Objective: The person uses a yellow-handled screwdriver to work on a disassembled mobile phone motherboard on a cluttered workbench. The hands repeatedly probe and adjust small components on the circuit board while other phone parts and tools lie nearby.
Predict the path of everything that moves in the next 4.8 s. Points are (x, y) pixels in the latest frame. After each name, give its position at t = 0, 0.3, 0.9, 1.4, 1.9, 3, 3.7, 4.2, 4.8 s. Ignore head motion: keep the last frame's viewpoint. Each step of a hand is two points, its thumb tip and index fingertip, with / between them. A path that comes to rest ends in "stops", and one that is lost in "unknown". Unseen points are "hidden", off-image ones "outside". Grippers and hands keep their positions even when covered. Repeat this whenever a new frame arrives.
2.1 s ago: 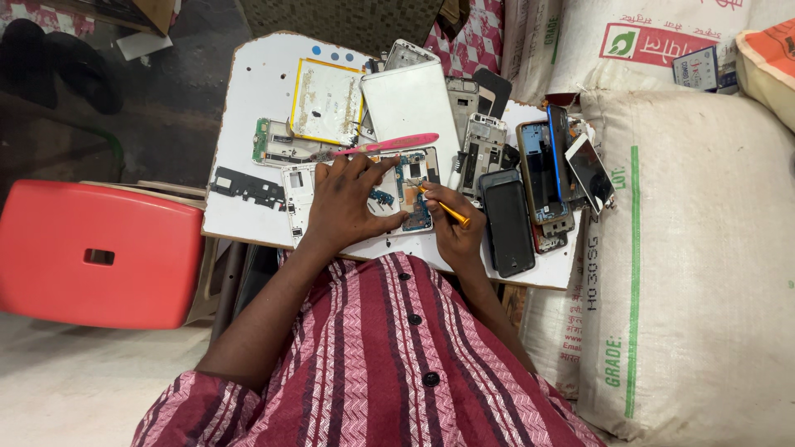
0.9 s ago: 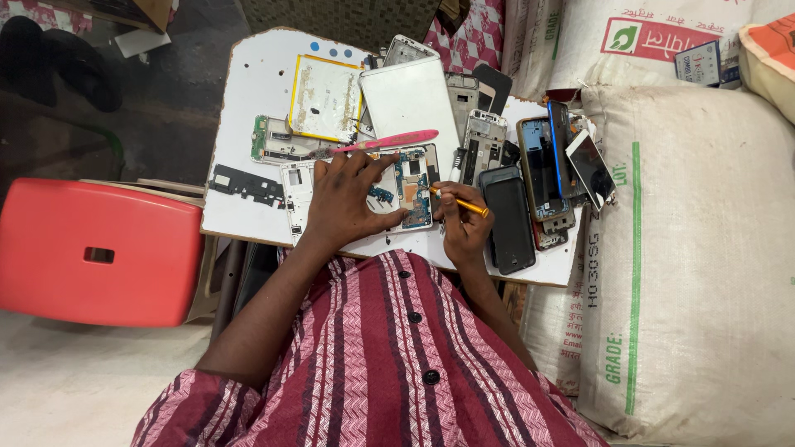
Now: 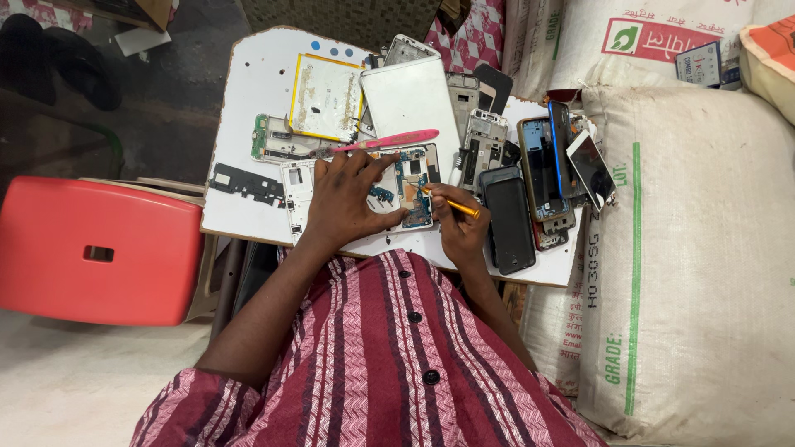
yellow-handled screwdriver: (448, 202) (446, 203) (428, 215) (436, 209) (432, 215) (448, 206) (440, 203) (435, 205) (429, 193)
right hand: (437, 198)/(433, 190) (432, 200)/(430, 192) (416, 210)/(411, 201) (422, 203)/(422, 194) (418, 205)/(416, 197) (431, 199)/(433, 190) (425, 202)/(426, 189) (423, 200)/(423, 186) (421, 198)/(421, 180)

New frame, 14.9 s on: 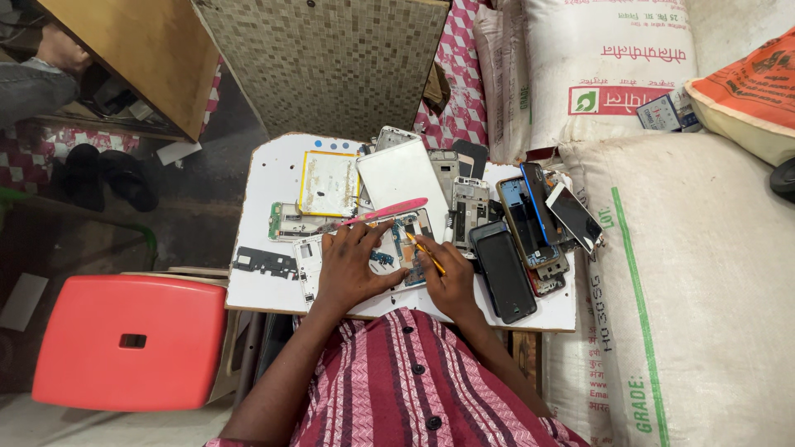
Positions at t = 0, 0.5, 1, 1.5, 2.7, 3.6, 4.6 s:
right hand: (424, 254)/(421, 236) (424, 256)/(419, 240) (432, 260)/(427, 251) (439, 259)/(438, 256) (438, 253)/(434, 248) (444, 250)/(437, 250) (447, 251)/(439, 250)

